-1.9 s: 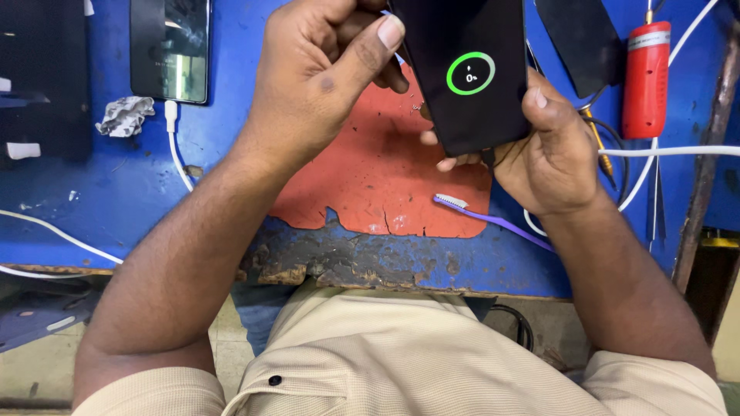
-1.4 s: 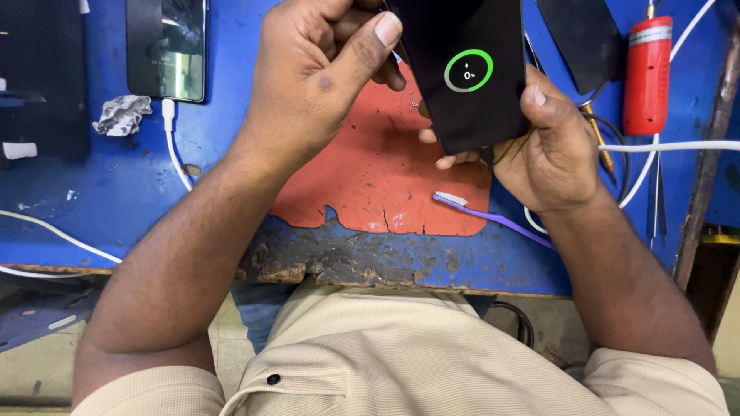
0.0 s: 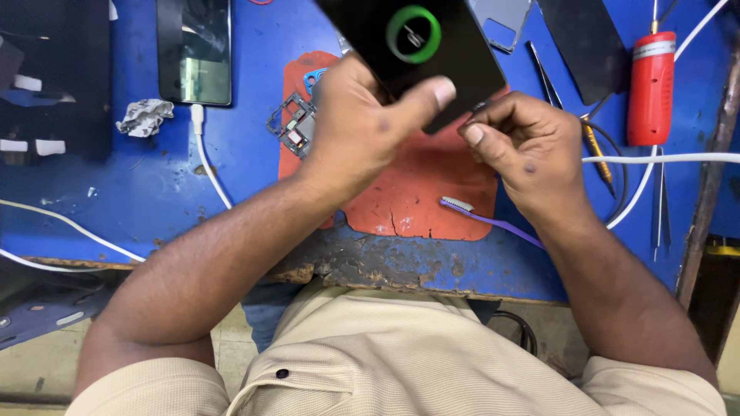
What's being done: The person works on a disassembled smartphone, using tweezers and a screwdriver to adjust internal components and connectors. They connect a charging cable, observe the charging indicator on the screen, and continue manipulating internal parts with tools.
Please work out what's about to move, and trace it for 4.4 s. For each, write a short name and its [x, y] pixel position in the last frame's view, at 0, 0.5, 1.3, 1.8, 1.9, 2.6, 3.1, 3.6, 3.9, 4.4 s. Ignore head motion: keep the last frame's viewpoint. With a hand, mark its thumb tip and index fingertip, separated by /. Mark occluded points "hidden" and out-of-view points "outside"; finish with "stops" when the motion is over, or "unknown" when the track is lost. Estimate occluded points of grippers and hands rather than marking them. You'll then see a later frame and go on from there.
disassembled smartphone: [410, 40] [389, 21] [408, 45] [403, 43] [401, 43] [398, 42] [399, 43] [401, 46] [406, 51] [409, 53]
left hand: [436, 77]/[431, 71] [411, 47]/[409, 32] [427, 79]/[422, 54] [423, 73]/[417, 53] [421, 70]/[415, 51] [417, 70]/[410, 49] [421, 70]/[413, 52] [422, 71]/[411, 55] [424, 77]/[422, 51] [431, 85]/[427, 60]
right hand: [471, 128]/[474, 131] [469, 127]/[465, 101] [459, 131]/[471, 112] [459, 132]/[472, 113] [458, 133]/[472, 110] [456, 134]/[475, 116] [458, 133]/[478, 115] [457, 134]/[476, 118] [455, 134]/[476, 118] [458, 132]/[488, 117]

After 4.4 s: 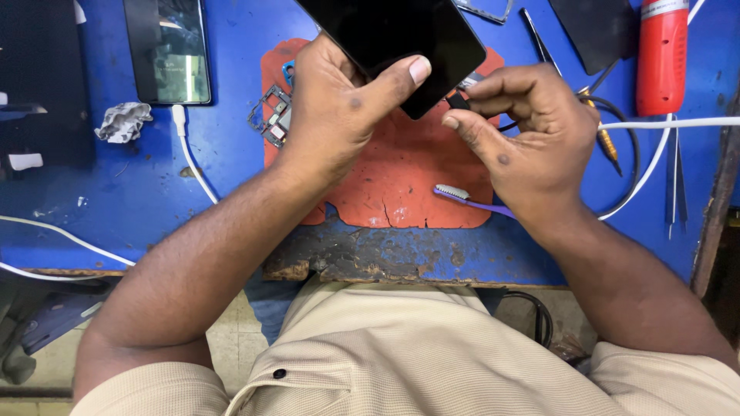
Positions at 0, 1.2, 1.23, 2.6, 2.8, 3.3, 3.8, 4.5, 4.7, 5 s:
disassembled smartphone: [393, 31] [386, 21] [386, 21] [432, 41] [432, 44] [425, 48] [437, 53] [451, 102] [453, 102] [458, 104]
black charging cable: [459, 103] [454, 90] [454, 90] [465, 139] [470, 140] [471, 141] [485, 143] [631, 56] [631, 55] [641, 48]
left hand: [419, 63]/[413, 37] [412, 49]/[404, 32] [412, 49]/[403, 33] [448, 109]/[451, 91] [432, 76]/[437, 50] [405, 43]/[401, 30] [423, 54]/[418, 33] [399, 96]/[401, 72] [400, 99]/[405, 76] [404, 100]/[406, 81]
right hand: [453, 112]/[484, 94] [456, 104]/[475, 76] [452, 107]/[472, 79] [480, 97]/[483, 73] [481, 94]/[484, 74] [476, 98]/[480, 75] [473, 104]/[483, 85] [505, 87]/[512, 85] [508, 88]/[516, 85] [507, 88]/[534, 72]

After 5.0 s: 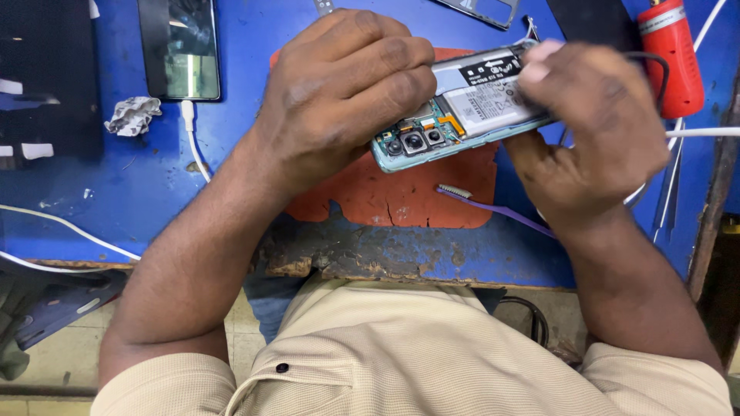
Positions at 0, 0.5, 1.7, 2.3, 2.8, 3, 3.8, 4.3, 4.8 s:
disassembled smartphone: [462, 106] [472, 117] [458, 87] [446, 58] [445, 60] [445, 60] [435, 69] [423, 98] [378, 151]
black charging cable: [642, 55] hidden [644, 97] [537, 88] [545, 93] [554, 99] [545, 95] [638, 89] [453, 182]
left hand: [411, 101]/[413, 82] [408, 118]/[419, 91] [417, 101]/[396, 77] [409, 78]/[400, 38] [406, 81]/[395, 47] [406, 85]/[397, 43] [397, 94]/[388, 50] [411, 86]/[388, 69] [398, 189]/[387, 122]
right hand: [511, 92]/[537, 77] [528, 87]/[552, 72] [509, 106]/[510, 89] [500, 99]/[515, 71] [501, 92]/[510, 66] [502, 89]/[513, 68] [513, 92]/[508, 79] [482, 109]/[473, 93] [491, 176]/[493, 162]

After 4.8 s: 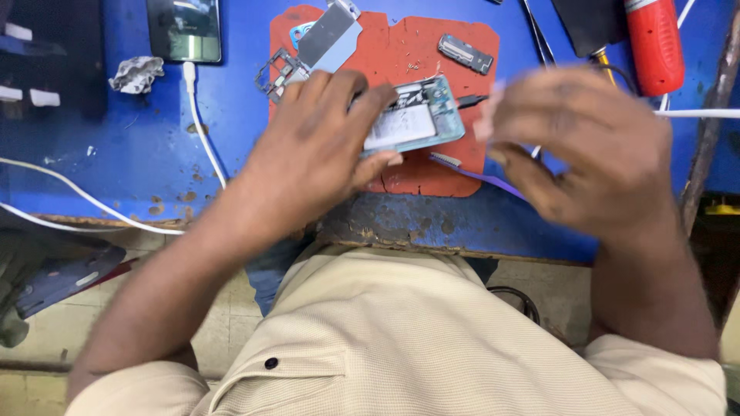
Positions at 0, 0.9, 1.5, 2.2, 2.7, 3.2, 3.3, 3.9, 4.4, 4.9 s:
disassembled smartphone: [376, 125] [369, 158] [368, 171] [370, 174] [373, 177] [382, 178] [386, 182] [387, 192] stops
silver tweezers: [653, 157] [653, 157] [653, 157] [653, 157] [547, 115] [471, 84] [487, 87] [483, 97] stops
left hand: [395, 164]/[386, 96] [377, 200]/[389, 154] [376, 214]/[378, 166] [372, 215]/[371, 165] [384, 220]/[380, 165] [394, 143]/[395, 138] [405, 146]/[407, 141] [386, 174]/[401, 162] stops
right hand: [485, 149]/[487, 133] [626, 130]/[644, 118] [565, 75]/[578, 61] [665, 163]/[691, 137] unknown

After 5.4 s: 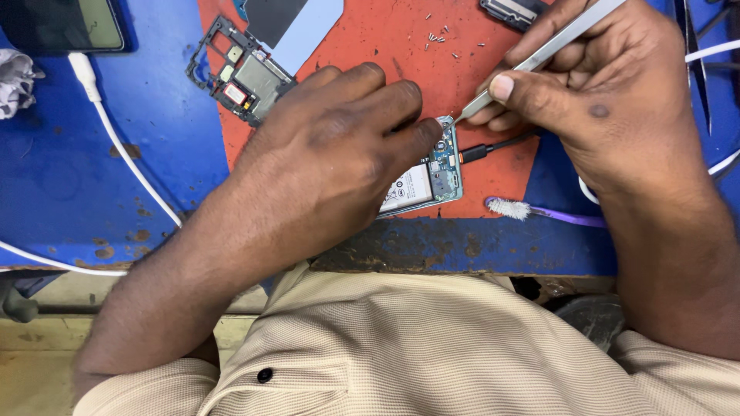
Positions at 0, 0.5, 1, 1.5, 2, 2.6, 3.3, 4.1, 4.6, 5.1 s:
disassembled smartphone: [395, 183] [396, 182] [396, 183] [396, 183] [396, 182] [397, 184] [439, 178] [441, 177] [406, 186] [405, 186]
left hand: [398, 162]/[428, 134] [391, 163]/[423, 137] [394, 162]/[423, 135] [396, 159]/[419, 138] [403, 155]/[419, 136] [393, 167]/[425, 139] [409, 170]/[404, 148] [406, 173]/[405, 147] [402, 166]/[422, 137] [393, 174]/[399, 155]

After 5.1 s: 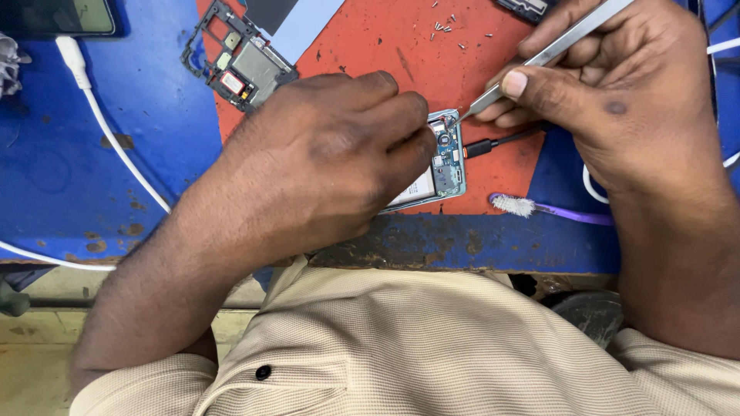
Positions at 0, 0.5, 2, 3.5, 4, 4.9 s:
left hand: [394, 167]/[401, 148] [389, 184]/[407, 154] [390, 173]/[409, 143] [383, 193]/[432, 144] [390, 190]/[432, 146] [405, 187]/[423, 149]
right hand: [514, 67]/[528, 48] [512, 67]/[528, 48] [509, 69]/[526, 50] [506, 72]/[521, 57] [507, 72]/[520, 55] [505, 77]/[521, 65]

